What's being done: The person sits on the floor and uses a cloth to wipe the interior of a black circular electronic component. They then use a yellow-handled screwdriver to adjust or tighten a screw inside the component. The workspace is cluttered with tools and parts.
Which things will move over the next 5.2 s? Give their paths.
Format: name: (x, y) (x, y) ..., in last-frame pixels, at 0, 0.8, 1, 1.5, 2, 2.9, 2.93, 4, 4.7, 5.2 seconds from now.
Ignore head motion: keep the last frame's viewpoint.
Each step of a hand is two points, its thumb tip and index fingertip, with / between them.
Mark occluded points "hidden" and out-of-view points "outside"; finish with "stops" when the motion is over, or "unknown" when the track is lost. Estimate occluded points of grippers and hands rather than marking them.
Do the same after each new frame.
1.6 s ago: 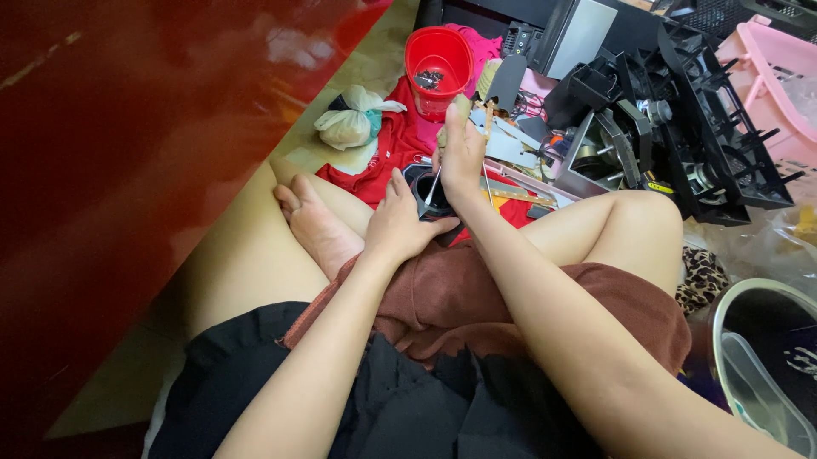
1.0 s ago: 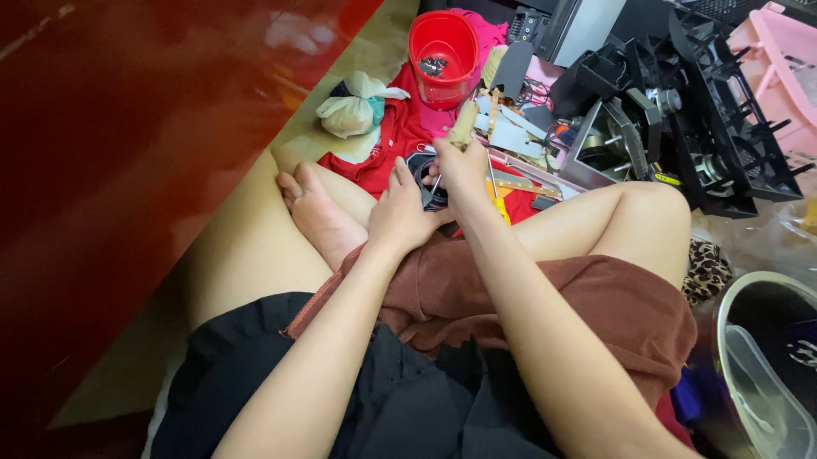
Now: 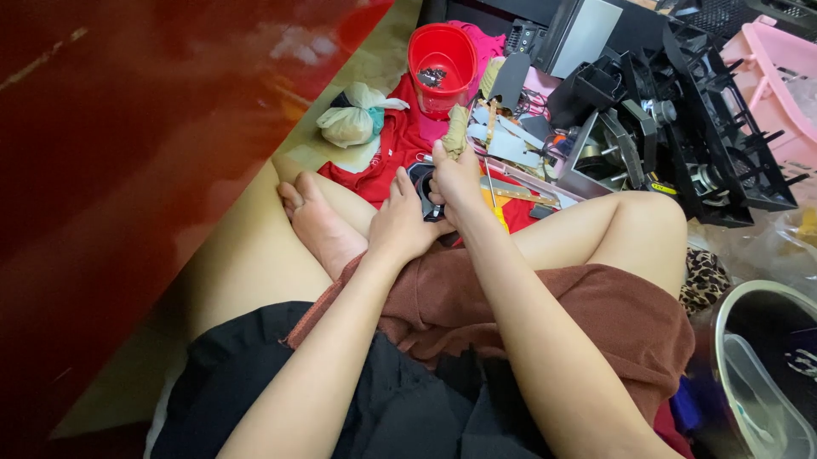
screwdriver with cloth-wrapped handle: (454, 140) (457, 141) (457, 140) (456, 139) (473, 140) (477, 146) (477, 146) (484, 146) (466, 137) (476, 141)
black speaker housing: (428, 195) (429, 194) (430, 194) (429, 195) (430, 193) (430, 194) (429, 194) (429, 193) (463, 207) (420, 179)
left hand: (452, 228)/(398, 171) (452, 229)/(399, 172) (452, 229)/(399, 172) (451, 229)/(399, 171) (451, 227)/(400, 173) (437, 226)/(401, 173) (437, 226)/(400, 173) (430, 224)/(398, 173) (417, 223)/(399, 172) (416, 226)/(395, 170)
right hand: (441, 141)/(443, 144) (444, 141)/(445, 142) (443, 140)/(444, 142) (442, 140)/(443, 144) (458, 137)/(461, 143) (464, 138)/(467, 144) (464, 138)/(467, 144) (469, 139)/(480, 146) (450, 140)/(463, 150) (460, 134)/(474, 146)

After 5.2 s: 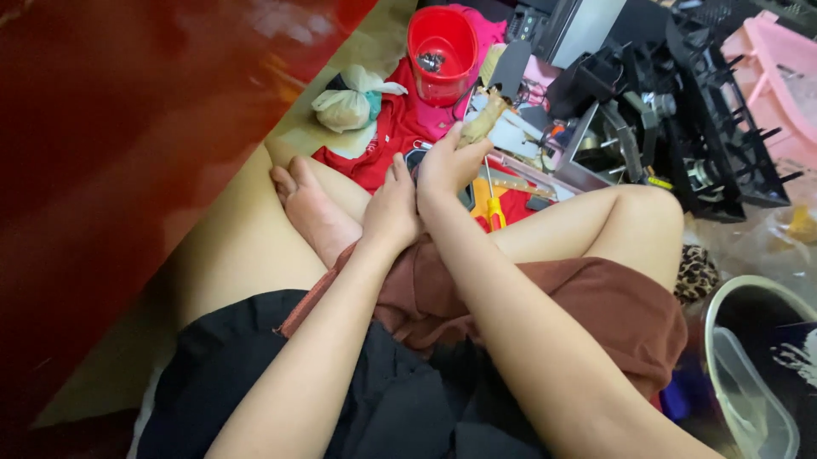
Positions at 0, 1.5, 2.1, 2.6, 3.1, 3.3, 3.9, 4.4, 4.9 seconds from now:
screwdriver with cloth-wrapped handle: (476, 129) (483, 133) (482, 131) (482, 130) (474, 109) (479, 115) (478, 114) (468, 117) (480, 127)
black speaker housing: (419, 166) (418, 169) (417, 167) (415, 165) (423, 184) stops
left hand: (413, 213)/(393, 156) (405, 210)/(394, 159) (404, 207)/(394, 158) (408, 207)/(393, 156) (438, 228)/(393, 157) stops
right hand: (461, 121)/(474, 134) (469, 124)/(478, 134) (465, 122)/(476, 130) (466, 120)/(477, 130) (456, 99)/(471, 108) (466, 103)/(469, 112) (464, 101)/(466, 111) (443, 105)/(464, 114) (471, 116)/(465, 129)

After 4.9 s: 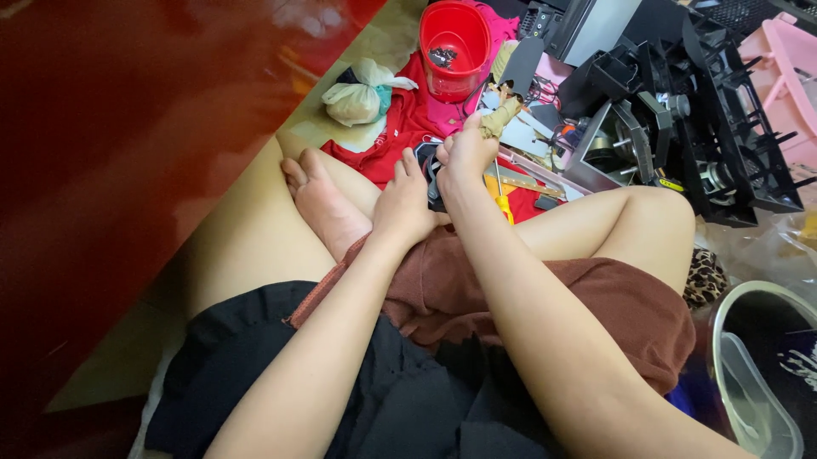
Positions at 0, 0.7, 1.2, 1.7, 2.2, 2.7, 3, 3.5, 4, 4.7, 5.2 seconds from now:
screwdriver with cloth-wrapped handle: (494, 122) (495, 122) (455, 109) (450, 111) (448, 113) (441, 113) (442, 113) (442, 114) (445, 122) (437, 127) (436, 125)
black speaker housing: (431, 176) (432, 177) (447, 183) (447, 183) (449, 184) (451, 185) stops
right hand: (485, 111)/(479, 124) (486, 110)/(479, 124) (439, 110)/(446, 116) (440, 120)/(440, 119) (435, 122)/(436, 117) (428, 124)/(428, 111) (429, 125)/(427, 111) (432, 127)/(432, 115) (434, 133)/(438, 135) (431, 138)/(430, 133) (429, 137)/(431, 130)

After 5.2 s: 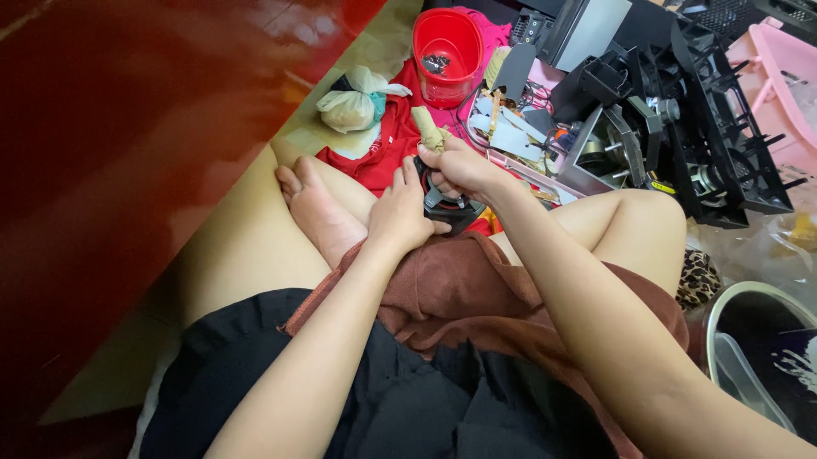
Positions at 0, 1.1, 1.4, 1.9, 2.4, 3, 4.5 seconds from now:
right hand: (424, 146)/(425, 138) (422, 135)/(423, 142) (421, 137)/(421, 148) (421, 139)/(418, 143) (422, 137)/(419, 145) (422, 135)/(422, 139) (407, 139)/(414, 139)

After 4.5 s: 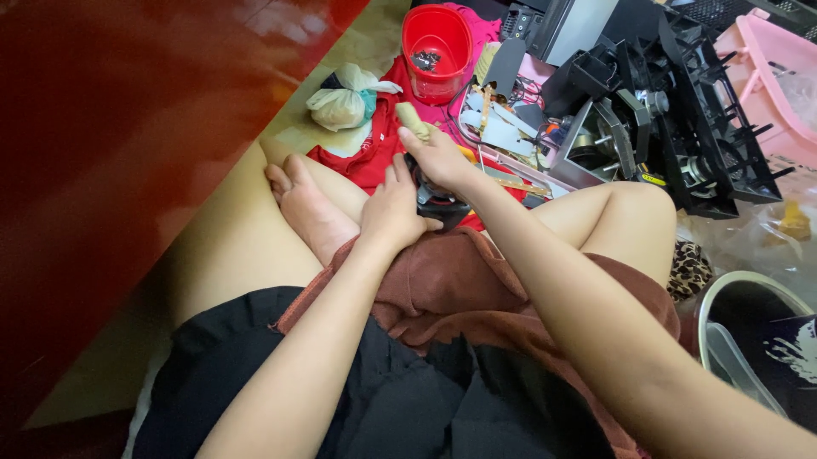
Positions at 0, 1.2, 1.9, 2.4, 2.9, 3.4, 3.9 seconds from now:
screwdriver with cloth-wrapped handle: (415, 125) (495, 157) (500, 173) (512, 171) (525, 164) (505, 153) (516, 165)
thin black gasket ring: hidden hidden hidden hidden hidden (442, 193) (405, 147)
left hand: (437, 230)/(396, 158) (440, 235)/(406, 158) (442, 233)/(406, 158) (440, 234)/(406, 162) (439, 231)/(407, 164) (437, 211)/(417, 173) (392, 165)/(403, 166)
right hand: (397, 134)/(405, 134) (491, 142)/(485, 152) (511, 148)/(499, 159) (522, 152)/(504, 164) (534, 138)/(519, 154) (509, 133)/(493, 146) (528, 138)/(504, 153)

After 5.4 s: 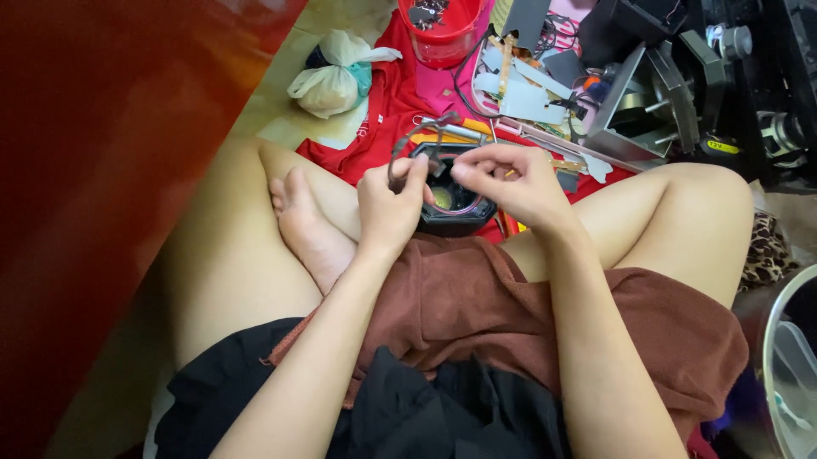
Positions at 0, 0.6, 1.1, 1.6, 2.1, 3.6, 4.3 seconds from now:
thin black gasket ring: (424, 143) (491, 134) hidden hidden hidden hidden hidden
left hand: (423, 157)/(437, 176) (458, 176)/(442, 189) (449, 175)/(437, 184) (443, 171)/(437, 184) (441, 175)/(438, 187) (433, 170)/(429, 183) (432, 172)/(429, 183)
right hand: (460, 174)/(461, 160) (525, 129)/(515, 133) (581, 81)/(573, 85) (585, 80)/(576, 83) (588, 97)/(581, 94) (520, 103)/(521, 105) (514, 106)/(510, 108)

